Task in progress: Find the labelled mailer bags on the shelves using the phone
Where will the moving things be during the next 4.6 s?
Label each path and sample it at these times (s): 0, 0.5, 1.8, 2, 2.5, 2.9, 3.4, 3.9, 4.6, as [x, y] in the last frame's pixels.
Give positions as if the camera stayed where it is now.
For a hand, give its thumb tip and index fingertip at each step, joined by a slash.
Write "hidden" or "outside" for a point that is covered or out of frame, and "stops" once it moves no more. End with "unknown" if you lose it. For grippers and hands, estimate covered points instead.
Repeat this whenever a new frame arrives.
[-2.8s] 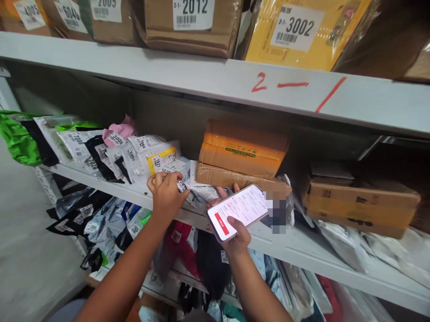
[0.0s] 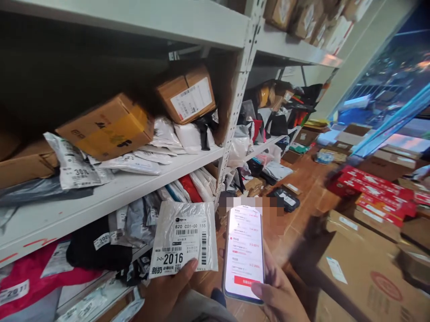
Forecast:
smartphone: [245, 253] [277, 246] [270, 260] [271, 259] [284, 264] [286, 265] [280, 264] [287, 259] [283, 254]
small white mailer bag labelled 2016: [184, 238] [240, 246] [253, 237] [256, 237] [268, 242] [273, 241] [268, 240] [269, 237] [224, 216]
left hand: [188, 257]/[181, 245] [231, 241]/[215, 231] [245, 231]/[227, 218] [243, 230]/[230, 227] [254, 240]/[243, 233] [258, 245]/[264, 240] [249, 236]/[251, 239] [244, 232]/[247, 239] [224, 218]/[215, 213]
right hand: [250, 282]/[243, 228] [267, 256]/[264, 233] [263, 247]/[254, 239] [262, 246]/[257, 240] [282, 253]/[265, 231] [283, 255]/[266, 231] [278, 252]/[264, 230] [283, 250]/[268, 231] [293, 240]/[274, 232]

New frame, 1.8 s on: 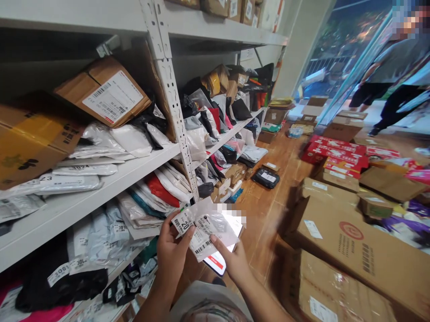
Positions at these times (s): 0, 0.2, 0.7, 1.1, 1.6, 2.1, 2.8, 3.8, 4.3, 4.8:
smartphone: [222, 246] [223, 245] [228, 247] [229, 249] [227, 248] [235, 241] [230, 237] [218, 239] stops
small white mailer bag labelled 2016: [205, 228] [208, 227] [214, 231] [216, 228] [214, 228] [216, 225] [178, 215] [203, 208] [192, 218] [183, 218]
left hand: [193, 226]/[180, 216] [193, 225]/[181, 225] [202, 231]/[192, 227] [201, 237]/[204, 231] [193, 230]/[196, 232] [184, 228]/[194, 233] [175, 218]/[170, 213] [202, 211]/[205, 212] [185, 222]/[189, 219] [176, 226]/[172, 211]
right hand: [212, 236]/[211, 230] [212, 236]/[214, 229] [221, 239]/[216, 219] [222, 240]/[217, 219] [222, 238]/[218, 218] [228, 234]/[222, 217] [235, 222]/[227, 218] [231, 233]/[223, 221] [229, 230]/[226, 221] [225, 264]/[224, 217]

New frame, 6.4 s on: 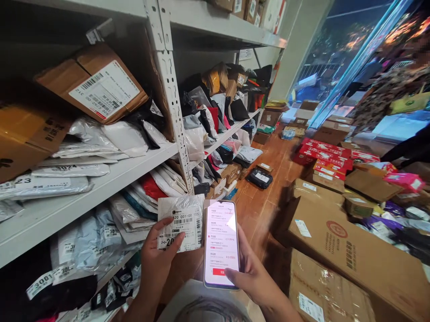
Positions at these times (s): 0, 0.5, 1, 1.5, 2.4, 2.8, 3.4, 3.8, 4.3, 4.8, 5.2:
smartphone: [221, 243] [242, 234] [276, 227] [277, 181] [281, 145] [297, 136] [304, 133] [303, 131] [288, 128] [272, 122] [268, 119]
small white mailer bag labelled 2016: [181, 224] [199, 213] hidden hidden [291, 140] [305, 132] [309, 130] [308, 126] [292, 122] hidden hidden
left hand: [181, 231]/[169, 219] [200, 219]/[192, 210] unknown
right hand: [227, 271]/[229, 217] [250, 261]/[245, 210] [284, 245]/[280, 211] [288, 179]/[283, 174] [294, 138]/[286, 138] [308, 129]/[298, 131] [314, 126]/[303, 127] [312, 125]/[301, 126] [293, 123]/[285, 125] [279, 115]/[271, 117] [273, 113]/[267, 114]

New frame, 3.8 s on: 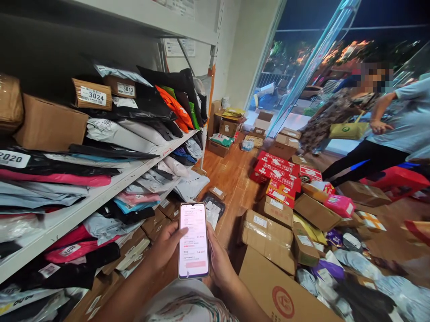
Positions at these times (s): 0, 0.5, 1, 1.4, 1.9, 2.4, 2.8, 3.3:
smartphone: [193, 240] [172, 224] [153, 197] [160, 181] [164, 131] [169, 88] [143, 92] [141, 95]
small white mailer bag labelled 2016: [211, 215] [187, 202] hidden hidden hidden [82, 71] [102, 81] [103, 84]
left hand: [188, 229]/[190, 229] [169, 224]/[172, 212] [152, 195]/[156, 189] [152, 170]/[157, 176] unknown
right hand: [208, 228]/[197, 217] [184, 209]/[175, 205] [162, 184]/[157, 182] [167, 169]/[161, 168] unknown

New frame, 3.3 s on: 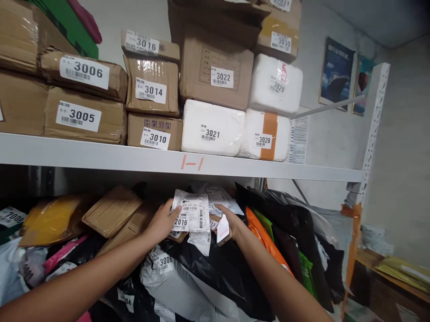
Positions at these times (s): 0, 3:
smartphone: [223, 229] [245, 250]
pale grey-blue mailer bag: [219, 198] [233, 217]
left hand: [183, 208]/[180, 206] [187, 204]/[180, 195]
right hand: [213, 204]/[206, 212] [238, 222]/[233, 222]

